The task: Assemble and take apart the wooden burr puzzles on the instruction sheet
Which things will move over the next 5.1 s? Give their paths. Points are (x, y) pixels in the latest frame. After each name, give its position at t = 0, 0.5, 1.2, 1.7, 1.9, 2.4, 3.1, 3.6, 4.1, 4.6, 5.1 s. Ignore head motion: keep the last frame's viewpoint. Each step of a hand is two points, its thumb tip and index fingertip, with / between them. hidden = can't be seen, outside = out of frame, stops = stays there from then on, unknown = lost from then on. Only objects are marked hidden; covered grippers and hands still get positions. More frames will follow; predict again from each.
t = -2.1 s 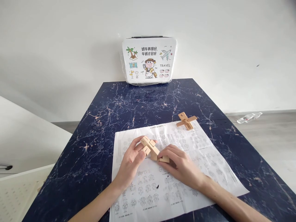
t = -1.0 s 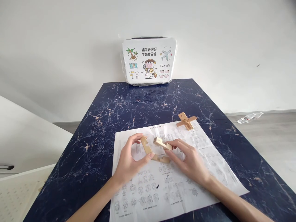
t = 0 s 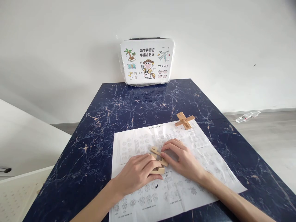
light wooden notched bar: (158, 171) (159, 173) (143, 151) (134, 145) (132, 143) (131, 142) (131, 142) (130, 141) stops
light wooden notched bar: (157, 152) (150, 148) (142, 142) (132, 135) (130, 134) (128, 134) (130, 135) (127, 134) stops
light wooden notched bar: (162, 163) (162, 166) (143, 146) (133, 140) (130, 138) (129, 138) (130, 138) (129, 138) stops
brown slotted wooden plank: (185, 122) (185, 122) (185, 122) (185, 122) (185, 122) (185, 122) (182, 118) (166, 132) (149, 155) (151, 153) (152, 153)
brown slotted wooden plank: (187, 120) (187, 120) (187, 120) (187, 120) (187, 120) (187, 120) (184, 116) (166, 133) (151, 159) (150, 156) (150, 156)
brown slotted wooden plank: (183, 120) (183, 120) (183, 120) (183, 120) (183, 120) (183, 120) (181, 118) (165, 132) (148, 157) (149, 155) (149, 154)
left hand: (164, 177)/(162, 169) (165, 182)/(165, 160) (149, 152)/(143, 138) (139, 145)/(133, 130) (137, 143)/(130, 129) (136, 141)/(129, 129) (137, 142)/(134, 131) (143, 151)/(142, 137) (157, 191)/(153, 142) (157, 181)/(150, 141) (159, 181)/(152, 141)
right hand: (164, 152)/(162, 154) (162, 154)/(160, 160) (166, 148)/(163, 151) (169, 144)/(167, 150) (172, 140)/(171, 148) (179, 134)/(177, 135) (184, 127)/(182, 120) (174, 138)/(169, 143) (161, 162)/(158, 171) (159, 160)/(155, 153) (159, 158)/(157, 156)

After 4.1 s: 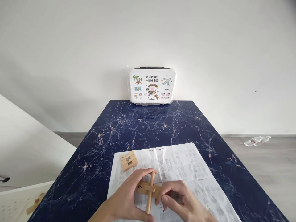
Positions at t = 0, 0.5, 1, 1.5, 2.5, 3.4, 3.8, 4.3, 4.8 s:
brown slotted wooden plank: (149, 187) (151, 185) (152, 185) (152, 188) (150, 184) (152, 180) (152, 179) (151, 187) (153, 188)
brown slotted wooden plank: (148, 189) (149, 186) (149, 186) (149, 188) (150, 186) (151, 184) (152, 184) (151, 189) (148, 190)
left hand: outside/(154, 169) (155, 219)/(151, 168) (157, 220)/(153, 169) outside/(154, 171) (152, 215)/(152, 170) outside/(154, 175) stops
right hand: (161, 197)/(157, 206) (159, 192)/(155, 181) (159, 191)/(157, 186) (156, 199)/(158, 190) (161, 187)/(162, 184) (159, 189)/(158, 180) (159, 191)/(159, 183) (157, 199)/(157, 189) (157, 201)/(154, 189)

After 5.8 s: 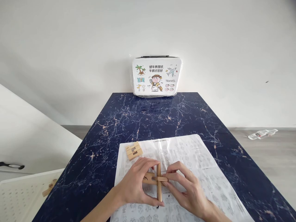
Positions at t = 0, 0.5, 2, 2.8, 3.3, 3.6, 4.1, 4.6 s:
brown slotted wooden plank: (162, 179) (164, 173) (164, 173) (167, 163) stops
brown slotted wooden plank: (159, 183) (161, 187) (164, 190) (162, 188) (160, 185) (161, 189) (164, 186) (164, 188)
brown slotted wooden plank: (152, 179) (155, 182) (158, 188) (157, 187) (156, 185) (157, 187) (158, 187) (158, 189)
left hand: (164, 208)/(162, 165) (166, 214)/(164, 168) (167, 211)/(160, 191) (169, 209)/(158, 188) (169, 208)/(156, 187) (169, 211)/(155, 188) (163, 196)/(160, 188) (158, 191)/(159, 191)
right hand: (168, 181)/(163, 181) (170, 175)/(166, 174) (168, 174)/(163, 170) (171, 158)/(172, 158) (161, 212)/(159, 162) outside/(156, 168) (166, 205)/(157, 166) (169, 211)/(156, 169)

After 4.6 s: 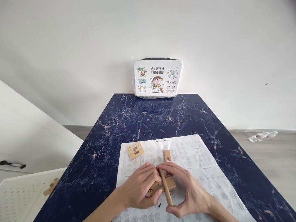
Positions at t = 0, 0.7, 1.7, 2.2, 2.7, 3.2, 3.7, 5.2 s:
brown slotted wooden plank: (168, 161) (168, 161) (168, 161) (165, 164) (152, 166) (150, 166) (148, 166) (147, 168)
brown slotted wooden plank: (166, 186) (168, 185) (180, 161) (172, 166) (159, 171) (156, 172) (156, 172) (148, 178)
brown slotted wooden plank: (160, 187) (158, 187) (154, 167) (153, 167) (145, 168) (146, 154) (144, 156) (144, 157)
left hand: (160, 189)/(161, 189) (155, 187)/(156, 189) (156, 178)/(155, 168) (153, 175)/(157, 164) (158, 178)/(157, 162) (152, 182)/(164, 163) (158, 176)/(159, 169) (147, 159)/(138, 171)
right hand: (170, 208)/(158, 167) (172, 206)/(160, 167) (175, 166)/(172, 146) (167, 176)/(164, 152) (168, 172)/(162, 158) (171, 167)/(164, 160) (170, 168)/(164, 162) (167, 170)/(165, 174)

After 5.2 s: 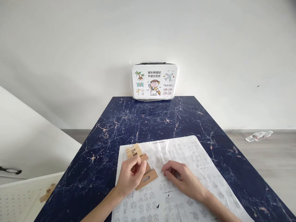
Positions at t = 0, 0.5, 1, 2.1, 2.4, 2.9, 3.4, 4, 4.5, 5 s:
left hand: (145, 161)/(136, 173) (145, 161)/(136, 173) (145, 162)/(137, 174) (146, 163)/(137, 174) (146, 162)/(137, 174) (146, 163)/(137, 174) (145, 162)/(137, 174) (140, 157)/(139, 159) (137, 151)/(133, 143) (140, 153)/(136, 145)

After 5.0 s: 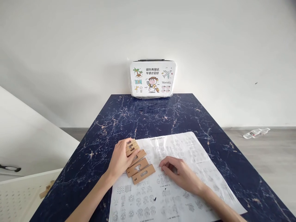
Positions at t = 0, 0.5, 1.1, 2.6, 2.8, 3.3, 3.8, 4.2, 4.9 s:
light wooden notched bar: (134, 150) (147, 169) (160, 188) (160, 167) (160, 167) (158, 173) stops
light wooden notched bar: (131, 142) (146, 155) (162, 174) (164, 154) (164, 154) (159, 162) (170, 152) (169, 155) (166, 150)
light wooden notched bar: (132, 146) (147, 163) (160, 183) (161, 159) (163, 160) (160, 169) (154, 161) (147, 157) (152, 159)
brown slotted wooden plank: (137, 167) (137, 167) (137, 167) hidden (123, 159) (126, 157) stops
brown slotted wooden plank: (143, 174) hidden hidden (144, 162) hidden hidden hidden hidden (133, 159)
brown slotted wooden plank: (138, 157) (138, 157) (138, 157) (128, 154) (126, 147) (130, 145) stops
left hand: (137, 149)/(134, 141) (152, 172)/(147, 151) (165, 195)/(165, 175) (151, 165)/(151, 145) (144, 156)/(147, 144) (155, 172)/(158, 164) (149, 164)/(153, 159) (144, 157)/(147, 155) (150, 165)/(156, 159)
right hand: (163, 167)/(161, 170) (161, 168)/(159, 172) (157, 179)/(156, 176) (162, 160)/(162, 164) (162, 162)/(163, 164) (159, 172)/(157, 170) (169, 158)/(167, 163) (178, 151)/(171, 165) (173, 151)/(162, 156)

